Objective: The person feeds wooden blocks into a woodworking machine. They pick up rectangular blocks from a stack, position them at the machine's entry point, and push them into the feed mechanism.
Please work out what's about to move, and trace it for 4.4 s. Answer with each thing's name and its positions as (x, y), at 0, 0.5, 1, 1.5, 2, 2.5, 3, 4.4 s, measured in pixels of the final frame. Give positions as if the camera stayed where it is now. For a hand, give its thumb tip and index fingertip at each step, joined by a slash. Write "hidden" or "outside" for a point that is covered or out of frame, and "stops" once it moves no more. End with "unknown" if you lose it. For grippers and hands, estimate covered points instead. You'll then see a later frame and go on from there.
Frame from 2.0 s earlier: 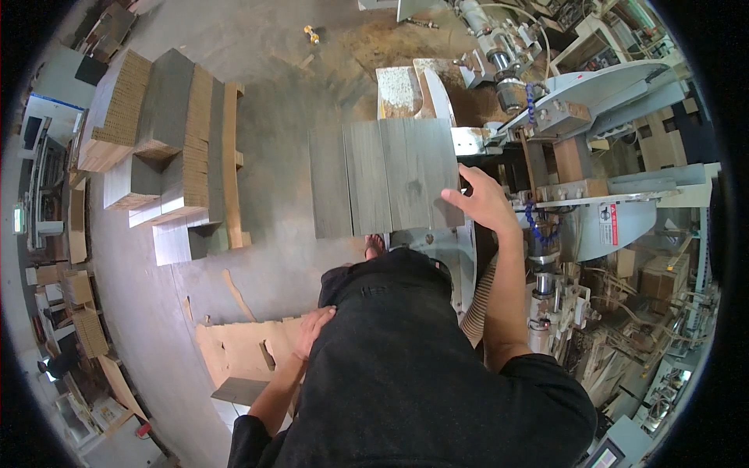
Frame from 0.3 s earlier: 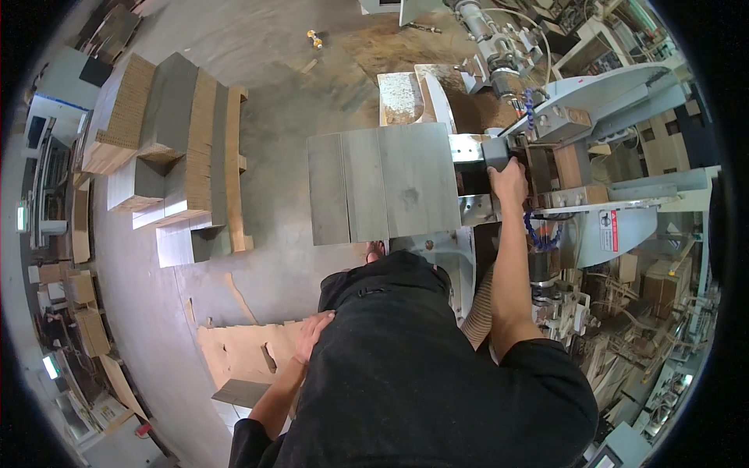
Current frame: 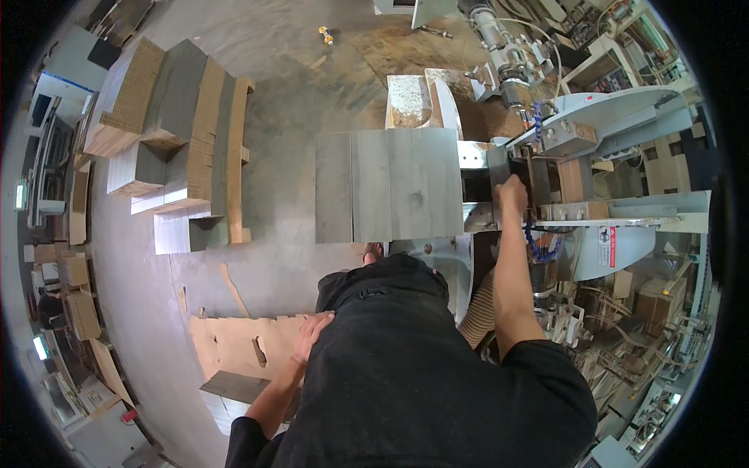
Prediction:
grey wood-grain board: (501, 178) (492, 155) (342, 184) (335, 187) stops
grey wood-grain board: hidden hidden hidden hidden hidden hidden (518, 169) (381, 183)
right hand: (498, 188)/(510, 185) (507, 159)/(506, 154) (358, 189)/(363, 174) (352, 208)/(357, 173) (379, 198)/(384, 162) (500, 178)/(517, 165) (500, 172)/(523, 164) (396, 187)/(406, 163)

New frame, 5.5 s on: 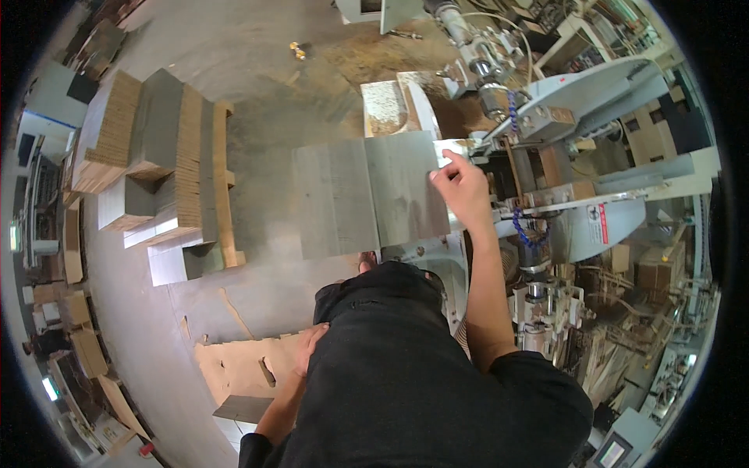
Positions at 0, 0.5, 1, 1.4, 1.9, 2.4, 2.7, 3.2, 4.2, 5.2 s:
grey wood-grain board: hidden hidden (487, 181) (480, 176) (469, 163) (395, 187) (391, 186) (396, 191) stops
grey wood-grain board: hidden hidden hidden hidden hidden hidden hidden hidden (513, 174) (495, 168)
left hand: (328, 345)/(325, 326) (330, 344)/(328, 326) (333, 346)/(329, 326) (336, 345)/(331, 324) (293, 304)/(275, 284) (315, 207)/(303, 190) (311, 203)/(297, 196) (302, 313)/(279, 294) (335, 362)/(335, 325) (348, 360)/(344, 316)
right hand: (434, 176)/(445, 154) (477, 172)/(487, 160) (485, 160)/(500, 154) (483, 185)/(493, 180) (481, 162)/(480, 157) (411, 194)/(418, 174) (411, 199)/(412, 175) (464, 167)/(471, 155) (479, 178)/(494, 169) (512, 166)/(511, 163)

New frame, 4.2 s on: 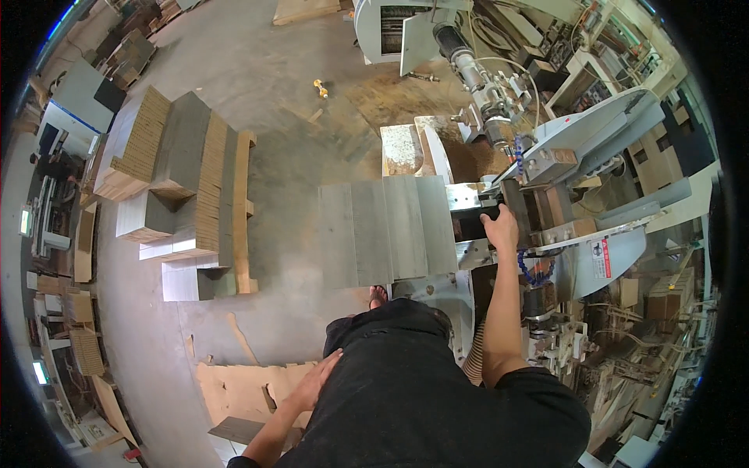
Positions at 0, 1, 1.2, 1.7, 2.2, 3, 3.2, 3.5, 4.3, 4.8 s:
grey wood-grain board: (515, 211) (496, 206) (480, 202) (444, 224) (439, 227) (434, 222) stops
right hand: (483, 215)/(498, 207) (514, 203)/(513, 200) (502, 200)/(501, 195) (463, 220)/(461, 217) (451, 220)/(455, 209) (443, 219)/(447, 202) (442, 216)/(443, 204) (442, 222)/(447, 204) (484, 217)/(496, 209) (502, 207)/(504, 204)

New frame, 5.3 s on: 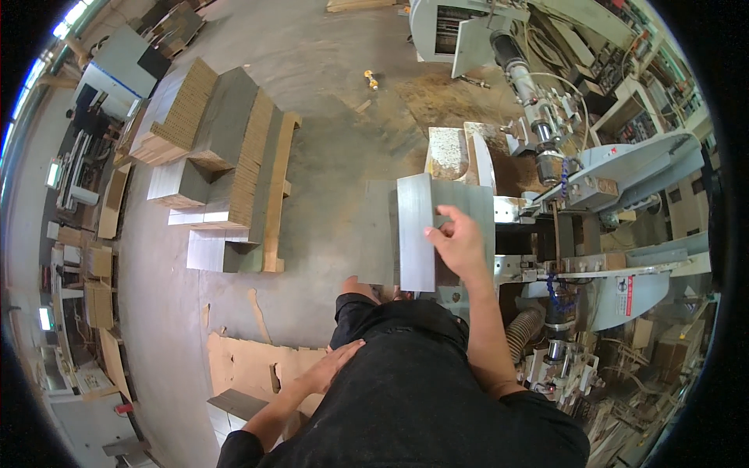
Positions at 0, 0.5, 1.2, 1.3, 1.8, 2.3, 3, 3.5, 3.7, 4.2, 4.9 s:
grey wood-grain board: (417, 233) (380, 234) stops
grey wood-grain board: hidden hidden hidden hidden (530, 240) (528, 233) (532, 209) (424, 232) (414, 234) stops
right hand: (428, 232)/(438, 212) (400, 240)/(407, 218) (373, 290)/(360, 261) (373, 289)/(359, 260) (373, 289)/(362, 257) (526, 228)/(542, 218) (548, 221)/(549, 215) (440, 246)/(445, 228) (431, 247)/(438, 227) (431, 249)/(438, 225) (454, 240)/(465, 218)

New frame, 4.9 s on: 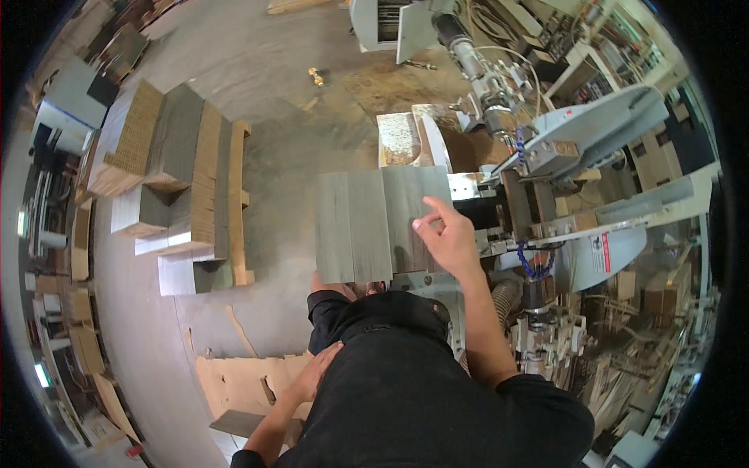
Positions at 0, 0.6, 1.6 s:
grey wood-grain board: hidden (493, 208) (410, 215)
left hand: (339, 383)/(342, 346) (341, 384)/(344, 346) (339, 238)/(318, 218)
right hand: (417, 227)/(426, 203) (492, 218)/(503, 216) (428, 223)/(434, 208)

